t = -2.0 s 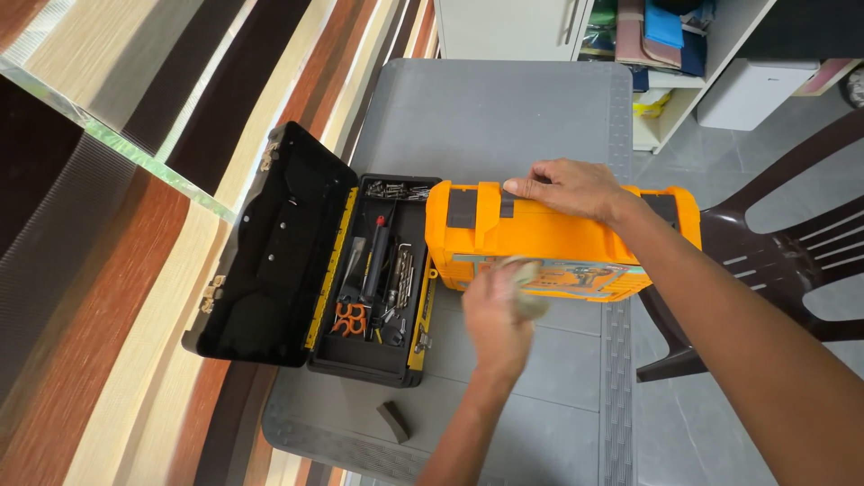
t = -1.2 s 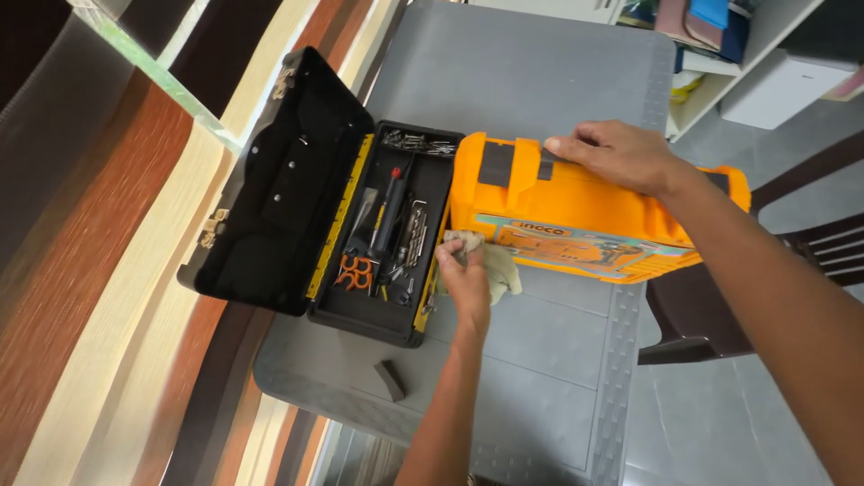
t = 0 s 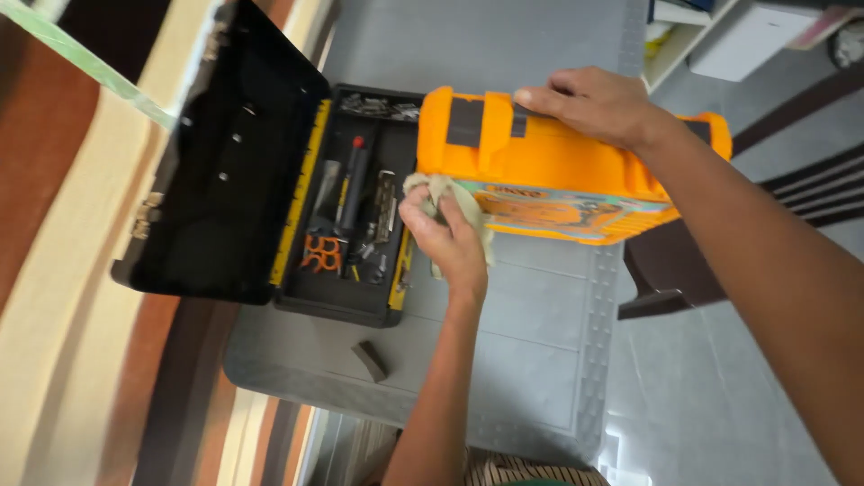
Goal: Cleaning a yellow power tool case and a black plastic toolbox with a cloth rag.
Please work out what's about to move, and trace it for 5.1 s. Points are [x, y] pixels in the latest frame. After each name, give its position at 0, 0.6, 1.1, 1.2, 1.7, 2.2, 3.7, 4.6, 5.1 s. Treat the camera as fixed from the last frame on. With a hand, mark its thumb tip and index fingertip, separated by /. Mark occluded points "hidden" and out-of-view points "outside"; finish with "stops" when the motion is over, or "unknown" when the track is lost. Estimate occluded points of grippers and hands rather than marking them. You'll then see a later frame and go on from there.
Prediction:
yellow INGCO power tool case: [567, 169] [573, 156] [583, 183] stops
beige cloth rag: [452, 212] [477, 226] [482, 196] [482, 197] [537, 266] [526, 306] [549, 184] [556, 288] [577, 333]
left hand: [454, 192]/[436, 184] [525, 192]/[512, 178] [512, 155]/[502, 133] [512, 145]/[505, 124] [545, 247]/[543, 235] [526, 227]/[525, 218] [544, 201]/[570, 174] [546, 294]/[559, 271] [570, 354]/[590, 324]
right hand: [523, 98]/[550, 111] [528, 105]/[573, 92] [578, 99]/[613, 134] [584, 93]/[613, 141] [604, 91]/[620, 121] [606, 94]/[622, 124] [609, 92]/[619, 127] [612, 92]/[620, 129] [610, 100]/[615, 140]

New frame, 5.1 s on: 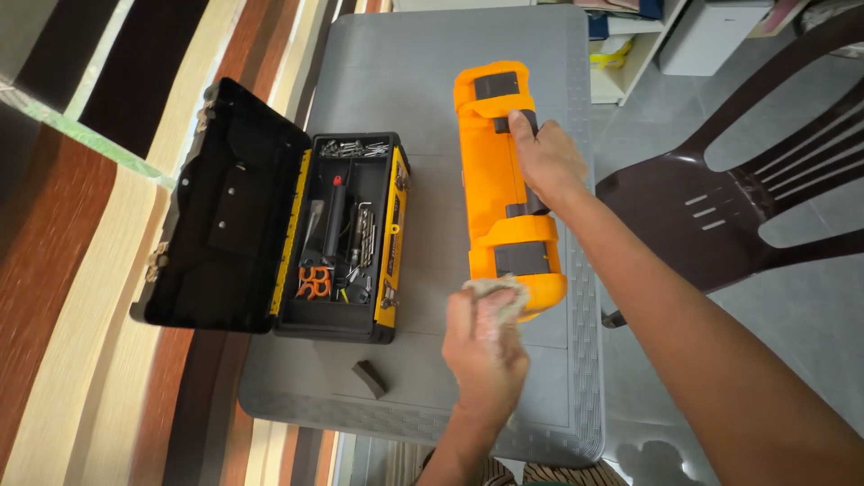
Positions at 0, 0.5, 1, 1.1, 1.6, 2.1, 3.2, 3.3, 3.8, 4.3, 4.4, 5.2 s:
beige cloth rag: [499, 301] [480, 299] [491, 303] [496, 303] [465, 268] [464, 289] [457, 230] [457, 194] [455, 223] [439, 215] [440, 237] [544, 314]
left hand: [500, 322]/[504, 290] [483, 317]/[485, 294] [496, 325]/[507, 294] [501, 320]/[507, 296] [471, 275]/[477, 254] [476, 298]/[477, 291] [457, 187]/[459, 169] [453, 158]/[453, 136] [454, 195]/[466, 182] [459, 181]/[466, 165] [460, 214]/[467, 203] [491, 272]/[513, 258]
right hand: [514, 113]/[534, 145] [511, 114]/[534, 141] [511, 112]/[533, 139] [512, 113]/[533, 141] [513, 111]/[536, 137] [511, 113]/[533, 141] [513, 109]/[533, 138] [514, 109]/[536, 137] [509, 116]/[531, 141] [497, 119]/[535, 133] [497, 118]/[535, 132] [501, 113]/[535, 129]

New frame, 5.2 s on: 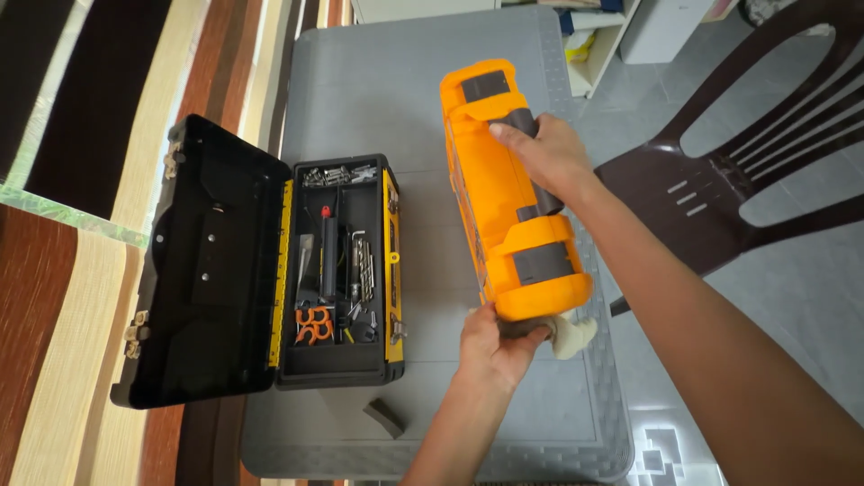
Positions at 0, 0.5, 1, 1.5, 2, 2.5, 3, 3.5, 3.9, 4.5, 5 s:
yellow INGCO power tool case: [510, 192] [508, 192] [507, 197] [517, 185] [535, 172] [534, 204] [540, 237] [511, 223] [506, 220] [505, 231] [501, 233]
beige cloth rag: [556, 332] [521, 327] [463, 226] [471, 236] [560, 261] [550, 279] [545, 310] [533, 316] [534, 334] [507, 352] [530, 347]
left hand: [496, 293]/[517, 276] [467, 304]/[479, 282] [498, 212]/[473, 204] [488, 207]/[484, 205] [555, 204]/[554, 204] [513, 224]/[530, 211] [527, 273]/[528, 244] [501, 272]/[504, 257] [490, 285]/[496, 268] [467, 295]/[483, 287] [501, 297]/[516, 301]
right hand: [493, 130]/[527, 143] [489, 143]/[521, 140] [494, 152]/[519, 138] [508, 140]/[522, 128] [508, 141]/[519, 108] [491, 172]/[507, 147] [496, 226]/[497, 193] [485, 265]/[472, 218] [487, 288]/[469, 240] [496, 292]/[470, 258] [502, 199]/[505, 146]

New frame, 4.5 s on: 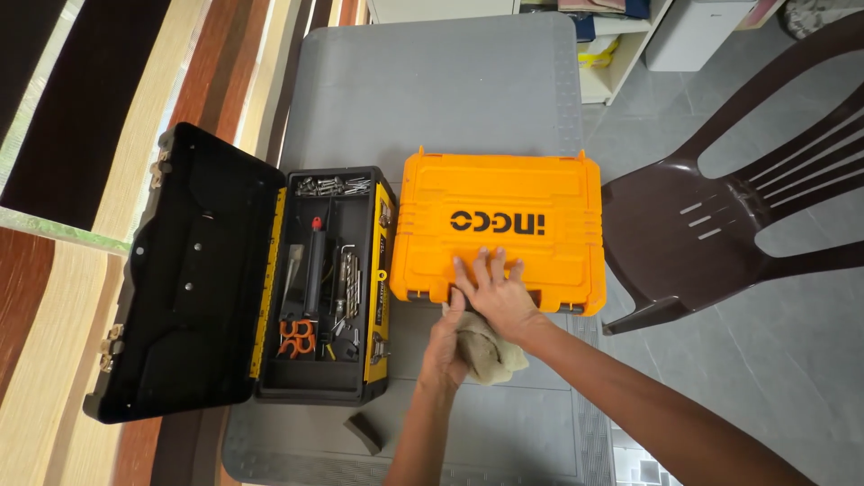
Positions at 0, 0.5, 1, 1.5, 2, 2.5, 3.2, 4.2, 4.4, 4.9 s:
yellow INGCO power tool case: [497, 232] [493, 235] [495, 214] [502, 157] [516, 113] [523, 94] [510, 104] [517, 80] [507, 74] [481, 93]
beige cloth rag: [489, 351] [513, 347] [497, 325] [450, 241] [412, 101] [450, 20] outside [504, 12] [494, 20] [456, 69]
left hand: [453, 293]/[472, 286] [488, 297]/[504, 301] [469, 263]/[479, 265] [437, 161]/[426, 156] [460, 59]/[452, 42] [499, 17]/outside [531, 12]/outside [502, 56]/[532, 15] [509, 61]/[529, 14] [489, 80]/[478, 52]
right hand: [484, 291]/[460, 257] [497, 200]/[504, 147] [506, 178]/[527, 138] [533, 135]/[577, 120] [549, 132]/[587, 128] [469, 153]/[521, 131] [451, 167]/[463, 133] [478, 164]/[473, 149] [483, 171]/[482, 158] [473, 163]/[477, 149]

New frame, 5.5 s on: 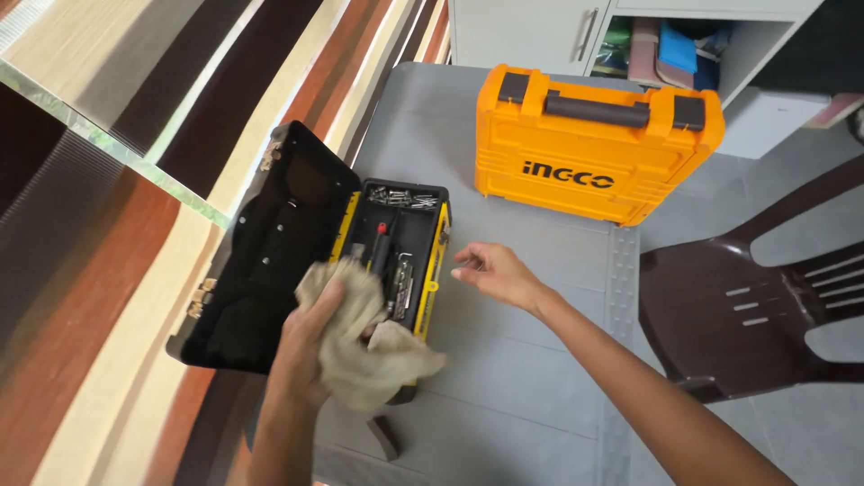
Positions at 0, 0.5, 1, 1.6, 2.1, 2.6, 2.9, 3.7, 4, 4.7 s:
black plastic toolbox: [311, 267] [344, 262] [348, 257] [393, 256] [480, 281] [529, 309] [533, 303] [538, 320] [542, 314] [537, 312]
beige cloth rag: [365, 337] [350, 392] [335, 393] [337, 387] [358, 356] [391, 309] [387, 293] [504, 188] [499, 202] [566, 234]
left hand: [334, 287]/[354, 278] [299, 363]/[313, 364] [294, 351]/[286, 344] [310, 331]/[306, 317] [370, 296]/[372, 276] [429, 256]/[440, 242] [419, 246]/[421, 223] [510, 209]/[515, 180] [506, 229]/[511, 212] [565, 254]/[597, 248]
right hand: [456, 274]/[456, 261] [412, 253]/[437, 247] [425, 253]/[439, 250] [461, 298]/[484, 293] [502, 378]/[512, 382] [487, 410]/[505, 424] [510, 405]/[503, 403] [652, 253]/[657, 251] [649, 255]/[657, 252] [642, 272]/[655, 259]

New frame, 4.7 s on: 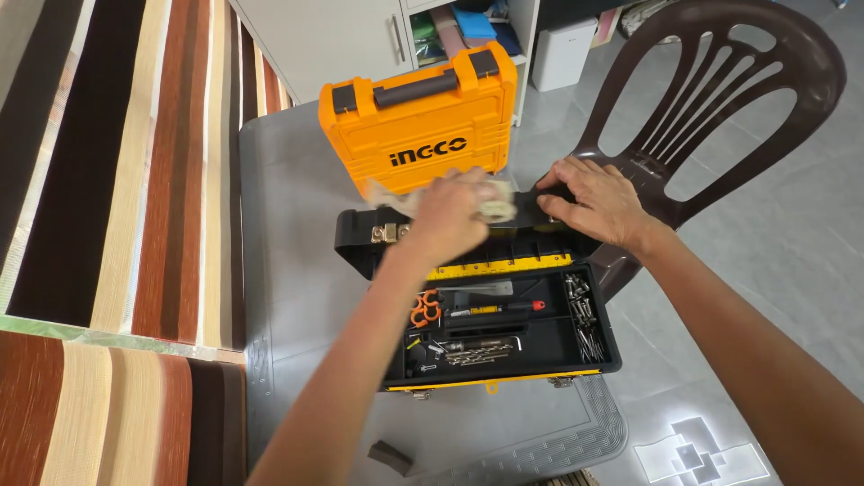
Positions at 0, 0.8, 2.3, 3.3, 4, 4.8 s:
black plastic toolbox: [483, 281] [475, 283] [473, 302] [484, 320] [509, 309] [509, 309]
beige cloth rag: [473, 203] [447, 214] [317, 306] [325, 356] [421, 291] [403, 293]
left hand: [480, 219]/[501, 203] [451, 224]/[454, 210] [343, 289]/[347, 277] [365, 328]/[343, 295] [449, 302]/[442, 268] [453, 286]/[453, 251]
right hand: [543, 205]/[547, 190] [578, 196]/[547, 195] [577, 259]/[574, 248] [533, 269]/[555, 229] [502, 278]/[512, 238] [503, 276]/[514, 238]

